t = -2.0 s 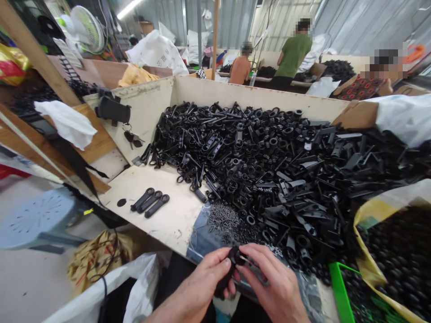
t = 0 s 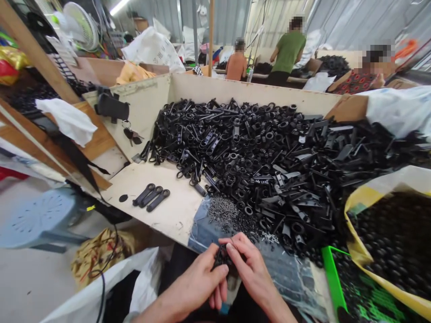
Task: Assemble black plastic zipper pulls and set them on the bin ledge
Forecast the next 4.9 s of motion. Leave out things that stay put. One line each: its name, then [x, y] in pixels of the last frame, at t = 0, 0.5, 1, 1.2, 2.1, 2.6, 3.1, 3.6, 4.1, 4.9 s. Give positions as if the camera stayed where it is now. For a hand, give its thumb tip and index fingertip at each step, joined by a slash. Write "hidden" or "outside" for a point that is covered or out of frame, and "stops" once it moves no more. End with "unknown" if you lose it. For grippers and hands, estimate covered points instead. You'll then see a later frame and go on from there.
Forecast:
black plastic pull with ring end: [220, 260] [216, 269] [217, 259] [209, 230] [210, 242] [213, 244] [223, 247] [224, 260] [224, 256] [223, 248]
thin metal pick tool: hidden hidden hidden [261, 242] [251, 245] [246, 247] [255, 255] [242, 257] [238, 258] [239, 252]
left hand: [230, 265]/[227, 252] [233, 264]/[228, 258] [227, 258]/[227, 261] [215, 231]/[213, 234] [224, 242]/[221, 249] [231, 245]/[223, 251] [237, 247]/[230, 253] [232, 276]/[233, 255] [232, 271]/[237, 262] [222, 253]/[228, 247]
right hand: [228, 245]/[218, 242] [227, 256]/[217, 245] [236, 264]/[229, 243] [247, 236]/[243, 238] [229, 240]/[225, 248] [232, 246]/[229, 250] [242, 255]/[238, 253] [238, 256]/[234, 253] [236, 255]/[233, 256] [235, 248]/[232, 253]

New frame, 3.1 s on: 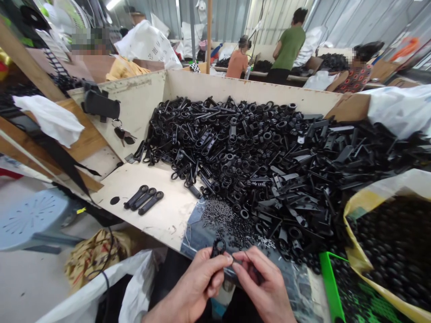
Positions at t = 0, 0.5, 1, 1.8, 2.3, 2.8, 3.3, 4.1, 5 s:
black plastic pull with ring end: [217, 254] [217, 268] [218, 263] [217, 254] [201, 234] [210, 243] [208, 246] [209, 252] [212, 253]
thin metal pick tool: [250, 263] [236, 265] [232, 265] [233, 259] [229, 253] [249, 245] [251, 251] [250, 262] [251, 264]
left hand: [230, 254]/[224, 260] [225, 287]/[227, 262] [225, 280]/[230, 269] [215, 260]/[222, 252] [198, 239]/[204, 228] [207, 245]/[209, 252] [227, 248]/[223, 256] [226, 252]/[222, 262] [229, 262]/[225, 268]
right hand: [236, 262]/[232, 260] [231, 264]/[228, 260] [229, 262]/[226, 263] [229, 255]/[225, 259] [234, 253]/[227, 255] [238, 248]/[233, 251] [230, 253]/[228, 256] [229, 259]/[225, 261] [231, 264]/[232, 271]

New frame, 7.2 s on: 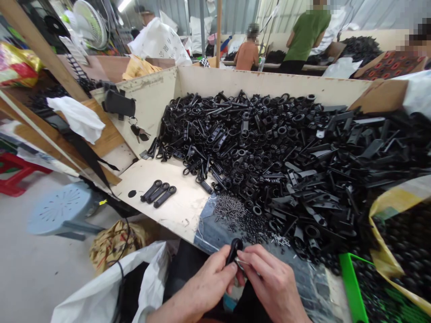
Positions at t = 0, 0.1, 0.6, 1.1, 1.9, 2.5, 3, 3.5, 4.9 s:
black plastic pull with ring end: [233, 254] [233, 253] [232, 253] [230, 251] [230, 251] [229, 248] [233, 260] [216, 235] [232, 240]
thin metal pick tool: [242, 263] [243, 263] [239, 265] [243, 260] [238, 259] [235, 257] [243, 272] [284, 197] hidden
left hand: [237, 266]/[244, 265] [237, 260]/[242, 264] [237, 256]/[236, 269] [235, 252]/[233, 264] [236, 252]/[234, 264] [235, 248]/[234, 261] [234, 262]/[236, 254] [223, 226]/[225, 232] [234, 233]/[237, 227]
right hand: [247, 257]/[239, 261] [247, 258]/[239, 261] [244, 260]/[235, 263] [257, 270]/[240, 256] [251, 270]/[240, 273] [252, 276]/[239, 268] [252, 281]/[243, 292] [287, 204]/[279, 198] [240, 260]/[238, 240]

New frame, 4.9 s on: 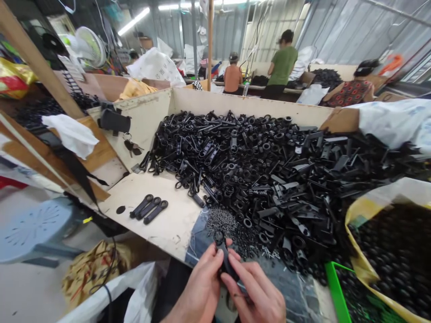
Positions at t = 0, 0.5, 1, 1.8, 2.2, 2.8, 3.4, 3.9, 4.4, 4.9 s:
black plastic pull with ring end: [224, 256] [226, 262] [218, 280] [154, 211] [153, 217] stops
black plastic pull with ring end: [197, 199] [197, 199] [197, 199] [197, 203] [205, 249] [217, 266] [219, 276] [218, 276] [225, 301] [232, 289]
thin metal pick tool: hidden hidden [236, 274] [198, 202] [222, 268] [250, 238] [243, 261] [236, 286] [248, 286] [260, 285]
round black plastic insert: hidden hidden hidden hidden hidden [242, 234] [227, 261] hidden hidden hidden
left hand: [224, 248]/[228, 241] [230, 252]/[232, 245] [221, 298]/[225, 274] [152, 214]/[153, 207] [205, 234]/[210, 233] [223, 242]/[231, 245] [217, 279]/[231, 264] [231, 269]/[231, 281] [236, 301]/[243, 312] [233, 293]/[243, 289]
right hand: [231, 276]/[229, 255] [230, 279]/[227, 257] [209, 284]/[204, 272] [203, 206]/[201, 213] [216, 257]/[213, 254] [242, 237]/[239, 230] [234, 270]/[227, 258] [233, 280]/[225, 269] [239, 311]/[233, 305] [240, 289]/[234, 275]

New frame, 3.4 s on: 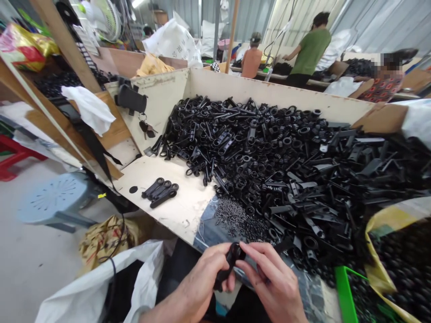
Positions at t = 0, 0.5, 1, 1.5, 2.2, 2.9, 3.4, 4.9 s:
black plastic pull with ring end: [228, 263] [227, 262] [237, 286] [244, 277] [223, 269] [224, 256] [229, 230] [218, 238]
thin metal pick tool: [254, 252] [246, 274] [258, 276] [269, 277] [251, 260] [260, 272] hidden [249, 239]
left hand: [228, 265]/[241, 253] [242, 258]/[240, 269] [247, 289]/[252, 298] [242, 280]/[251, 278] [230, 276]/[228, 266] [230, 262]/[228, 260] [225, 233]/[225, 239] [229, 237]/[225, 242]
right hand: [245, 259]/[239, 248] [242, 269]/[236, 257] [248, 297]/[243, 292] [249, 278]/[243, 263] [231, 260]/[223, 249] [241, 264]/[235, 244] [250, 241]/[242, 241] [231, 234]/[228, 243]

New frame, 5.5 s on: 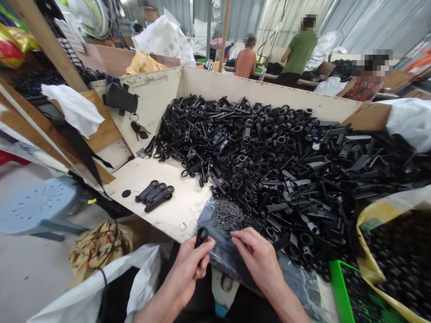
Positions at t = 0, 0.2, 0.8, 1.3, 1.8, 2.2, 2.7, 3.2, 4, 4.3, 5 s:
black plastic pull with ring end: [201, 240] [202, 240] [217, 245] [220, 249] [222, 251] [225, 256] [227, 257] [227, 257] [225, 257] [230, 262] [234, 266]
thin metal pick tool: [259, 243] [263, 244] [277, 247] [266, 258] [267, 262] [269, 269] [269, 272] [267, 266] [270, 282] [274, 281] [255, 279]
left hand: [218, 238]/[211, 244] [219, 238]/[212, 244] [234, 243]/[230, 250] [239, 249]/[233, 256] [244, 251]/[234, 259] [245, 263]/[235, 266] [247, 260]/[240, 267] [246, 262]/[237, 267] [247, 258]/[235, 265] [249, 262]/[236, 271] [246, 286]/[239, 256]
right hand: [235, 235]/[228, 236] [232, 238]/[225, 240] [246, 248]/[243, 245] [242, 256]/[239, 256] [242, 257]/[240, 260] [243, 267]/[240, 270] [247, 266]/[245, 267] [247, 265]/[241, 263] [247, 270]/[239, 266] [248, 269]/[243, 269] [245, 269]/[240, 266]

